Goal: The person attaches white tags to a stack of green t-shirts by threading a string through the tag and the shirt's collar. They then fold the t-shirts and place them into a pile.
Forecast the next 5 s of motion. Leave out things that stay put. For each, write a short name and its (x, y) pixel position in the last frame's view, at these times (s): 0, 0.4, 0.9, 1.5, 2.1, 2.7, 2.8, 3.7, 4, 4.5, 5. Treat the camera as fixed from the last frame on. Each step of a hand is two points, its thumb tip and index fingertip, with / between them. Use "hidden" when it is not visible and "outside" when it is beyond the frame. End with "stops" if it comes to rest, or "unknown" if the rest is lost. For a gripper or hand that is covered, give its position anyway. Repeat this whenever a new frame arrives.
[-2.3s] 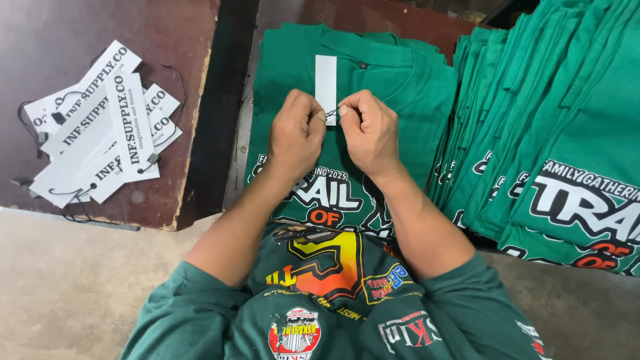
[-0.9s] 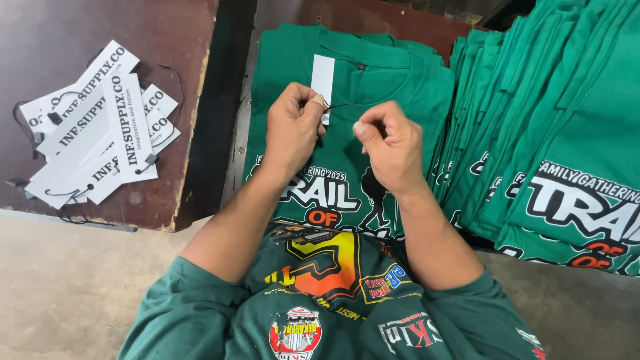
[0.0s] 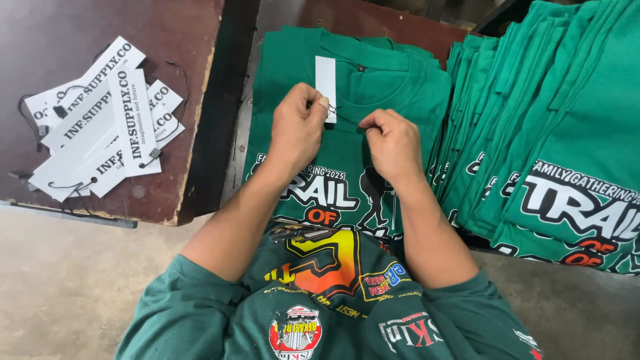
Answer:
white hang tag with black string: (325, 89) (328, 92) (318, 94) (320, 99) (325, 132) (337, 130) (341, 120) (346, 147) (338, 156) (336, 151) (306, 142)
left hand: (319, 101)/(321, 107) (333, 111)/(334, 118) (331, 116)/(328, 122) (336, 124)/(332, 126) (317, 115)/(317, 118) (339, 106)/(346, 101) (340, 100)/(344, 97) (357, 58)/(375, 51) (365, 98)/(380, 44) (348, 115)/(361, 70) (368, 125)/(374, 118)
right hand: (373, 127)/(362, 127) (339, 124)/(338, 115) (345, 134)/(349, 135) (350, 133)/(352, 137) (343, 138)/(350, 140) (351, 117)/(353, 109) (355, 110)/(352, 98) (353, 133)/(345, 127) (359, 137)/(351, 117) (375, 115)/(373, 114) (384, 118)/(380, 106)

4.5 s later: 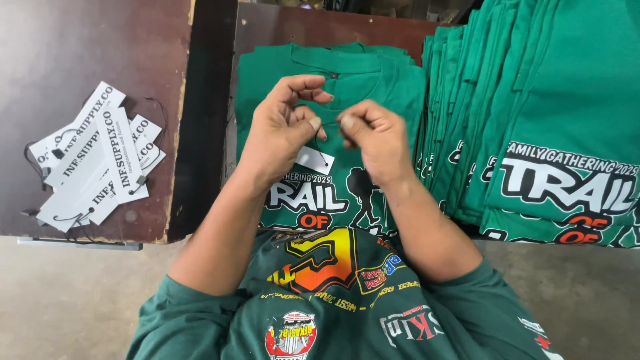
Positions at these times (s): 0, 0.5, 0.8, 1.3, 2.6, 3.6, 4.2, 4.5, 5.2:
white hang tag with black string: (308, 158) (282, 153) (268, 151) (299, 172) (304, 158) (305, 158) (301, 157) stops
left hand: (314, 123)/(317, 80) (336, 129)/(340, 123) (332, 143)/(334, 142) (336, 111)/(337, 112) (324, 64)/(322, 67) (324, 62)/(321, 62) (317, 63)/(312, 65) (322, 63)/(319, 65) (322, 61)/(322, 65)
right hand: (343, 119)/(340, 118) (350, 121)/(344, 111) (344, 135)/(349, 121) (340, 104)/(345, 92) (340, 67)/(345, 71) (339, 73)/(344, 74) (341, 69)/(346, 72) stops

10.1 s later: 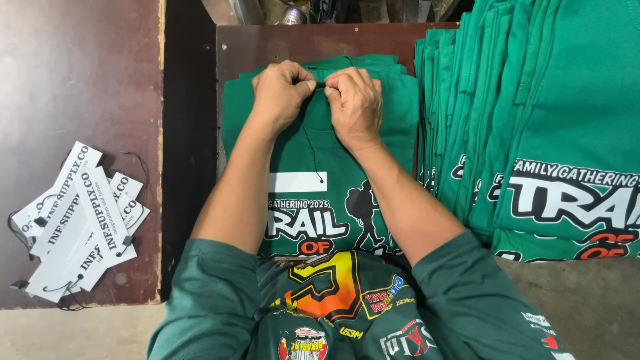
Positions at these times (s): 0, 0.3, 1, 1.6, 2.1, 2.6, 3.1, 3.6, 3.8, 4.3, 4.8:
right hand: (327, 89)/(331, 92) (327, 88)/(330, 91) (329, 93)/(335, 93) (327, 92)/(333, 95) (326, 93)/(333, 94) (327, 91)/(332, 94) (326, 91)/(332, 94) (326, 90)/(333, 94) (326, 90)/(333, 95) (327, 92)/(331, 91) (332, 102)/(337, 93)

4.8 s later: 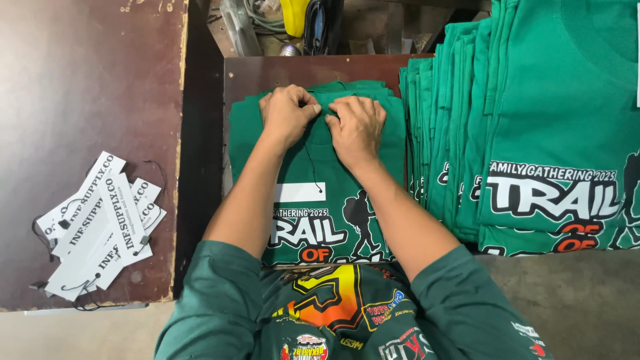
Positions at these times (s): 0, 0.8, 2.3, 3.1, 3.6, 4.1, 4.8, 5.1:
left hand: (318, 108)/(312, 107) (309, 106)/(309, 104) (318, 107)/(316, 105) (307, 99)/(310, 97) (310, 105)/(309, 104) (310, 102)/(309, 102) (312, 105)/(309, 107) (316, 109)/(312, 108)

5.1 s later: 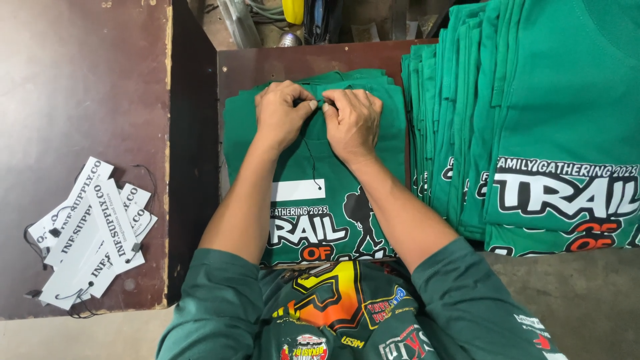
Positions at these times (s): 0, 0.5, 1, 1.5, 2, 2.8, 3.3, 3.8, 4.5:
white hang tag with black string: (294, 190) (295, 189) (301, 144) (325, 124) (311, 135) stops
folded green printed t-shirt: (316, 176) (316, 176) (317, 174) (318, 171) (310, 181) (310, 191) (307, 199) (299, 187) (305, 182)
left hand: (313, 104)/(308, 103) (314, 101)/(310, 99) (306, 94)/(312, 90) (303, 82)/(299, 79) (371, 204)/(365, 192) (384, 238)/(376, 239) (359, 244)/(357, 239) (322, 216)/(329, 214) (373, 256)/(371, 252)
right hand: (323, 105)/(326, 100) (326, 102)/(332, 106) (432, 58)/(422, 55) (446, 73)/(448, 91) (426, 113)/(431, 117) (414, 197)/(421, 170) (425, 135)/(429, 112) (419, 142)/(426, 123) (373, 135)/(393, 103)

